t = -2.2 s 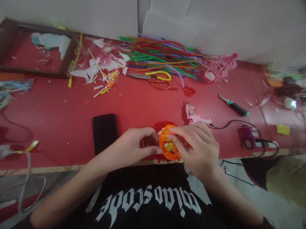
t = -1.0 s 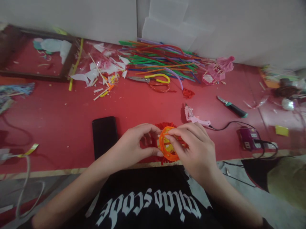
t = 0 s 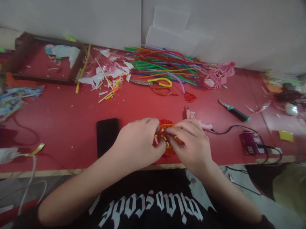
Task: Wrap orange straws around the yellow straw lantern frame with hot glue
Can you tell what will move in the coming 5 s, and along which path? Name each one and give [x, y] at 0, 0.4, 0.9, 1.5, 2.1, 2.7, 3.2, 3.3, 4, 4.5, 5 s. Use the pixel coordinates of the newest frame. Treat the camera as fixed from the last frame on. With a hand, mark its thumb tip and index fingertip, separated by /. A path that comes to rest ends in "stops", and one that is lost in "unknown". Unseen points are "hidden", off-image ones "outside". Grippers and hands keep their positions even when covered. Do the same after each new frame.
left hand: [158, 137]/[154, 137] [157, 134]/[155, 134] [157, 135]/[155, 136] [157, 133]/[158, 123] [158, 133]/[163, 125] [159, 134]/[160, 129] [161, 136]/[168, 124] [162, 136]/[169, 125] [160, 138]/[167, 126] stops
right hand: [169, 132]/[164, 134] [171, 132]/[164, 133] [172, 134]/[166, 135] [173, 139]/[170, 141] [181, 129]/[177, 127] [176, 129]/[176, 136] [173, 129]/[177, 135] [172, 129]/[176, 135] [182, 124]/[177, 120] [177, 122]/[179, 121] [183, 122]/[185, 122]

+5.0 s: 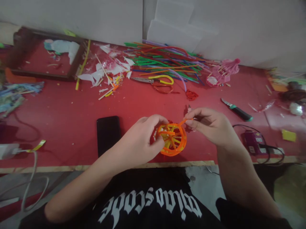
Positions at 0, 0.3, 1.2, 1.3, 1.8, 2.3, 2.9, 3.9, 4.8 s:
left hand: [159, 137]/[166, 126] [158, 137]/[165, 125] [149, 123]/[152, 123] [147, 123]/[152, 125] [160, 141]/[156, 141] [157, 140]/[155, 143] [160, 137]/[159, 125] [160, 136]/[161, 122] [158, 137]/[156, 115]
right hand: [184, 121]/[186, 121] [181, 129]/[174, 125] [169, 134]/[168, 135] [169, 133]/[169, 135] [168, 132]/[170, 138] [167, 131]/[172, 134] [173, 135]/[171, 135] [171, 136]/[168, 137] [188, 133]/[185, 126]

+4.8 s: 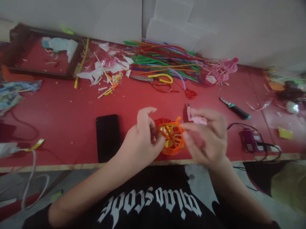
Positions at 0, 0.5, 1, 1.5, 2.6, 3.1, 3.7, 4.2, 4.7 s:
pink hot glue gun: [196, 117] [197, 115] [216, 148] [198, 142] [202, 144] [208, 144] [214, 149] [192, 121] [188, 119]
right hand: [188, 130]/[184, 124] [203, 124]/[201, 115] [206, 144]/[204, 139] [195, 144]/[195, 139] [199, 145]/[201, 141] [206, 145]/[208, 142] [212, 147]/[212, 141] [203, 126]/[197, 116] [173, 137]/[171, 136]

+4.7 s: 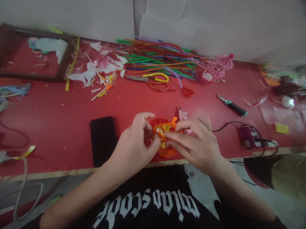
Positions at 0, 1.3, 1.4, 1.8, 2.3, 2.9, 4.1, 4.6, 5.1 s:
orange and yellow straw lantern: [166, 139] [165, 138] [165, 138] [166, 138] [167, 139] [169, 138] [167, 133] [169, 124] [167, 123]
left hand: [153, 136]/[154, 119] [153, 136]/[152, 130] [154, 136]/[153, 130] [154, 136]/[152, 130] [154, 137]/[153, 132] [154, 134]/[153, 130] [159, 142]/[150, 132] [161, 137]/[157, 129] [159, 135]/[160, 133]
right hand: [169, 139]/[168, 137] [165, 127]/[167, 135] [165, 127]/[167, 135] [167, 128]/[166, 130] [169, 126]/[168, 130] [175, 137]/[173, 129] [175, 148]/[172, 147] [184, 134]/[175, 133] [167, 136]/[165, 134]

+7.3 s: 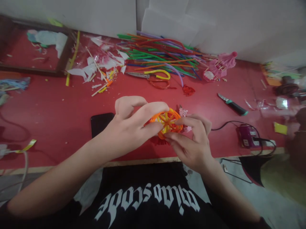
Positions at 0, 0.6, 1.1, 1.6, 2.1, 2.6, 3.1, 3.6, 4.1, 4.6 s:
orange and yellow straw lantern: [166, 123] [166, 123] [166, 123] [165, 124] [163, 125] [166, 125] [166, 122] [164, 121] [164, 120] [161, 120]
pink hot glue gun: [185, 116] [185, 116] [185, 116] [185, 116] [185, 116] [185, 116] [185, 116] [185, 116] [189, 121] [216, 126]
left hand: [159, 122]/[164, 118] [157, 125]/[166, 117] [145, 129]/[156, 133] [149, 127]/[152, 130] [154, 126]/[151, 126] [157, 135]/[158, 123] [156, 131]/[158, 131] [153, 135]/[156, 134] [164, 132]/[169, 124] [153, 127]/[156, 126]
right hand: [171, 136]/[168, 137] [170, 136]/[169, 137] [169, 136]/[166, 136] [170, 127]/[163, 123] [160, 122]/[156, 124] [169, 125]/[163, 129] [170, 138]/[171, 136] [174, 135]/[167, 135] [196, 127]/[191, 115] [211, 133]/[206, 129]

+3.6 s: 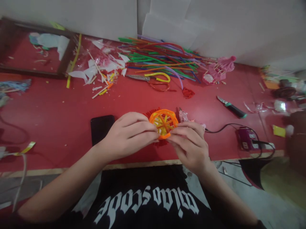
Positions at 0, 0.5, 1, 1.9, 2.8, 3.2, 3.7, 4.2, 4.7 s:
pink hot glue gun: [185, 118] [188, 123] [215, 130] [189, 128] [198, 128] [203, 129] [218, 126] [191, 124] hidden
left hand: [153, 138]/[157, 137] [164, 135]/[169, 128] [153, 131]/[156, 130] [149, 129]/[152, 127] [150, 129]/[151, 128] [149, 129]/[151, 128] [151, 131]/[153, 129] [151, 137]/[154, 134] [150, 136]/[153, 135]
right hand: [174, 138]/[167, 138] [196, 130]/[191, 118] [211, 137]/[206, 133] [199, 134]/[198, 135] [205, 135]/[208, 138] [210, 136]/[212, 139] [217, 133]/[216, 134] [198, 128]/[192, 120] [168, 134]/[167, 135]

